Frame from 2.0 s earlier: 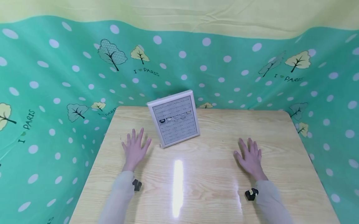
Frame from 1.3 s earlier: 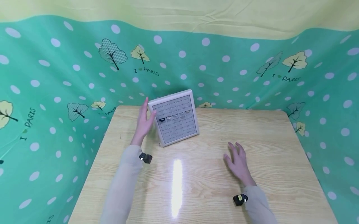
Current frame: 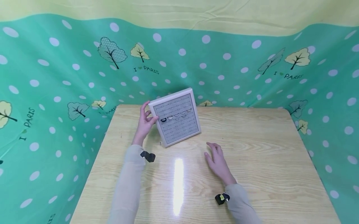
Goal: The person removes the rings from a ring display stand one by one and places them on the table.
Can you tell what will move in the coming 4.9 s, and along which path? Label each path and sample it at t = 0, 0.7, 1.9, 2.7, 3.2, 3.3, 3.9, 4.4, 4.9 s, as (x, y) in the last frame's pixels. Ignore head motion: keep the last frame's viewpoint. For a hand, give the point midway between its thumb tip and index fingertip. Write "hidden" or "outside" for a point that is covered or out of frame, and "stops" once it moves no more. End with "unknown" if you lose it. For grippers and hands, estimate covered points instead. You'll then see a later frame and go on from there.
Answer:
black ring: (164, 119) (164, 119) (163, 120) (163, 121) (164, 123) (164, 125) (175, 127) (188, 130) (199, 131)
left hand: (150, 109) (150, 109) (151, 109) (151, 109) (151, 109) (151, 110) (151, 109) (151, 102) (152, 102)
right hand: (205, 148) (186, 136) (160, 121) (161, 123) (161, 126) (162, 127) (173, 130) (186, 132) (198, 132)

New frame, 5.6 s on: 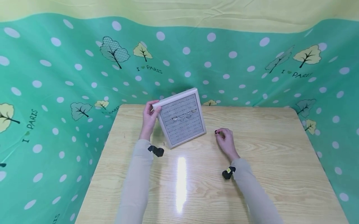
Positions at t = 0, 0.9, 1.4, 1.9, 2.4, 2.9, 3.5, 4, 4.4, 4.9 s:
black ring: (217, 132) (229, 132) stops
right hand: (215, 134) (229, 134) (228, 134) (229, 134) (228, 132) (216, 127) (203, 120) (189, 118) (182, 119) (174, 120)

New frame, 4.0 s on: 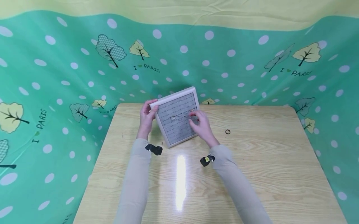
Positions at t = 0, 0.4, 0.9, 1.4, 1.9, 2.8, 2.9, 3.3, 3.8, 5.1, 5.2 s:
shiny silver ring: (173, 118) (173, 118) (172, 119) (172, 119) (172, 119) (175, 119) (176, 118) (181, 118) (188, 124) (216, 135) (218, 135)
right hand: (187, 118) (179, 118) (172, 119) (170, 120) (170, 121) (174, 120) (175, 119) (180, 120) (188, 126) (215, 137) (218, 137)

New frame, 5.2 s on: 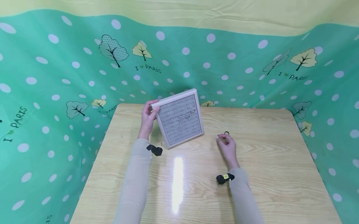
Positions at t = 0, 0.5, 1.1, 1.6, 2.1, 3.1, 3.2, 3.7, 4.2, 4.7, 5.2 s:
shiny silver ring: (218, 136) (227, 136) (231, 134) (234, 134) (234, 134) hidden hidden (234, 134) stops
right hand: (217, 138) (227, 137) (231, 135) (233, 135) (233, 136) (223, 127) (220, 126) (209, 121) (197, 120) (186, 120) (181, 117)

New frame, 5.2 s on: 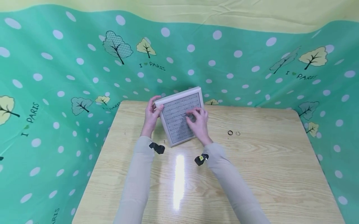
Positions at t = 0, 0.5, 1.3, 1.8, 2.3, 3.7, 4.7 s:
thin pale silver ring: (184, 116) (183, 116) (183, 118) (190, 123) (195, 130) (220, 140) (242, 141)
right hand: (184, 116) (182, 115) (182, 119) (188, 123) (194, 132) (220, 141) (243, 140)

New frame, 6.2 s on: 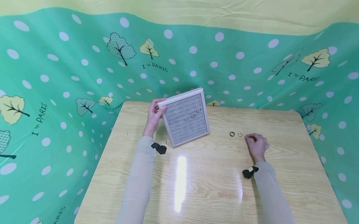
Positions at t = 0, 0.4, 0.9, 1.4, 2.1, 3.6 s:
right hand: (247, 137) (248, 136) (237, 132) (219, 128) (201, 119) (192, 114)

